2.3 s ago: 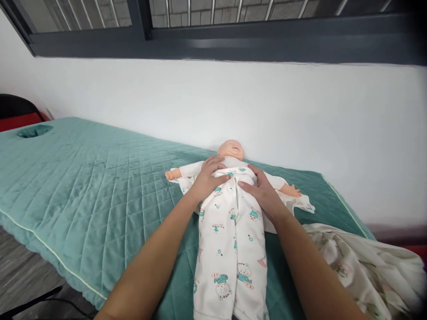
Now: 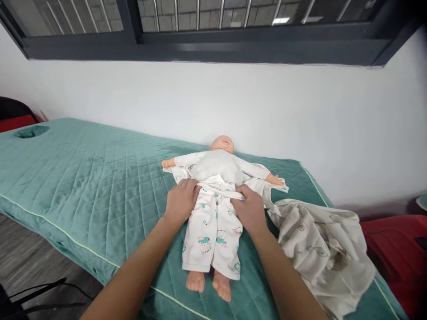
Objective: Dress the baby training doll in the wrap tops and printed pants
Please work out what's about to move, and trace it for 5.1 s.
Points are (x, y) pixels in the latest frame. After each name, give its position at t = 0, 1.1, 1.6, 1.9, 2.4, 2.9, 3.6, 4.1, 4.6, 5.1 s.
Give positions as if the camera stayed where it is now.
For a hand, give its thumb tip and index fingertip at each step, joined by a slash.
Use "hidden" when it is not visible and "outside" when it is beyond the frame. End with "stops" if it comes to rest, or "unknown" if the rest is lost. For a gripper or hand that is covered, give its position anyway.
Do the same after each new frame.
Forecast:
white pants with teal print: (213, 227) (214, 221) (212, 223) (211, 221) (211, 225) (209, 222) (209, 244) (204, 278) (211, 267) (196, 273)
left hand: (199, 186)/(197, 186) (198, 199)/(196, 200) (196, 201)/(197, 194) (200, 206)/(199, 205) (207, 271)/(197, 218) (199, 246)/(201, 210) (186, 252)/(207, 229) (172, 277)/(195, 253) (128, 235)/(164, 201) (143, 229)/(153, 198)
right hand: (235, 196)/(237, 198) (233, 190)/(238, 195) (229, 209)/(238, 218) (228, 212)/(232, 208) (226, 224)/(227, 219) (212, 249)/(221, 230) (215, 266)/(222, 245) (250, 270)/(249, 272) (210, 220)/(247, 214) unknown

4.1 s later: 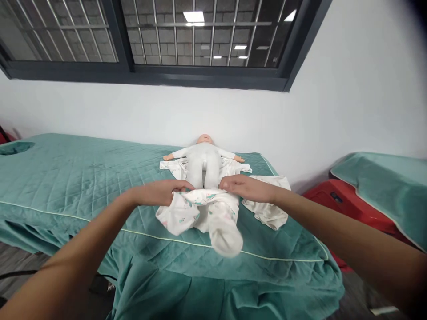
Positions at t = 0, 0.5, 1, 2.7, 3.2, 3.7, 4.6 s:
baby training doll: (204, 157) (204, 157) (204, 157) (204, 156) (148, 149) (131, 149) (135, 150)
white pants with teal print: (204, 212) (206, 199) (200, 189) (171, 193) (171, 193) (171, 193) (200, 178)
left hand: (188, 201)/(198, 193) (167, 178)/(180, 165) (182, 161)/(179, 158) (206, 158)/(210, 167) (137, 144)/(143, 156) (121, 149)/(122, 155) (205, 166)/(209, 150)
right hand: (222, 185)/(225, 197) (204, 167)/(220, 167) (206, 159)/(219, 157) unknown

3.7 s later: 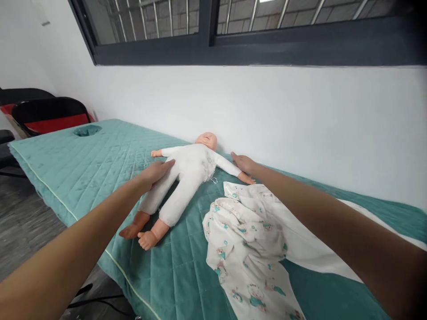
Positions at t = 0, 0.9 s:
baby training doll: (192, 166) (233, 212)
white pants with teal print: (246, 249) outside
left hand: (176, 160)/(174, 166) outside
right hand: (231, 152)/(233, 164) outside/(398, 261)

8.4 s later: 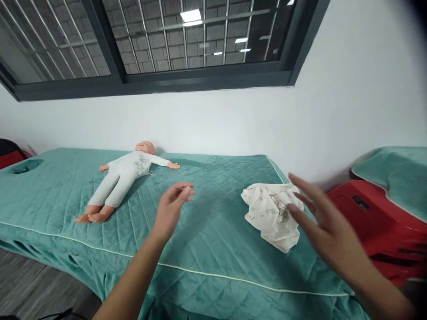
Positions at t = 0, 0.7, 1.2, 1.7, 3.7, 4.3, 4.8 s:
cream wrap top with faint print: (270, 210) (221, 200) (222, 187) (202, 215) (199, 192) stops
cream pants with faint print: (282, 219) (233, 212) (236, 202) hidden (296, 193) (256, 219) (268, 194)
left hand: (187, 188)/(188, 186) (194, 196)/(194, 192) (191, 193)/(181, 183) (184, 190)/(187, 186) (166, 181)/(169, 177) stops
right hand: (295, 212)/(298, 186) (230, 194)/(233, 186) (239, 175)/(241, 167) (208, 216)/(200, 214) (290, 190)/(296, 178) (263, 230)/(255, 212) (268, 204)/(273, 190)

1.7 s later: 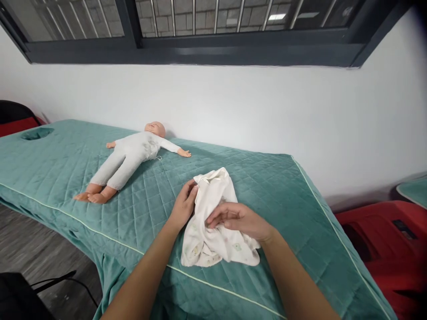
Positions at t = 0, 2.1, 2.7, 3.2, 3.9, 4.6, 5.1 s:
cream wrap top with faint print: (213, 218) (211, 189) (210, 189) (211, 189) (211, 189) (203, 205) (176, 200)
cream pants with faint print: hidden (349, 215) (280, 235) (293, 204) (297, 204) (310, 217) (310, 217)
left hand: (196, 185)/(198, 180) (175, 171)/(179, 167) (174, 172)/(179, 168) (174, 173)/(180, 168) (174, 173)/(180, 168) (198, 179)/(194, 182) (188, 123)/(187, 135)
right hand: (225, 225)/(214, 220) (339, 210)/(346, 194) (288, 251)/(280, 227) (293, 217)/(301, 200) (291, 220)/(311, 198) (211, 171)/(199, 148) (218, 145)/(207, 136)

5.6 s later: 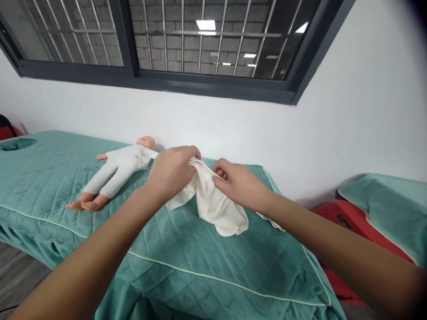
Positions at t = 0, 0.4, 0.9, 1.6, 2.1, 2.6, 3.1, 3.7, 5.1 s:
cream wrap top with faint print: (212, 200) (208, 189) (205, 202) (200, 208) (199, 195) (200, 197) (199, 195) (199, 195) (194, 195)
left hand: (188, 167)/(197, 161) (164, 167)/(171, 161) (165, 165)/(161, 167) (191, 183)/(188, 178) (193, 174)/(188, 171) (193, 176)/(188, 172) (197, 183)/(191, 176) (184, 186)/(185, 177) (163, 178)/(160, 180)
right hand: (218, 176)/(215, 175) (247, 171)/(236, 168) (250, 173)/(242, 173) (203, 191)/(212, 182) (206, 179)/(213, 171) (205, 180)/(212, 174) (207, 180)/(209, 176) (207, 180)/(208, 176) (207, 180)/(205, 178)

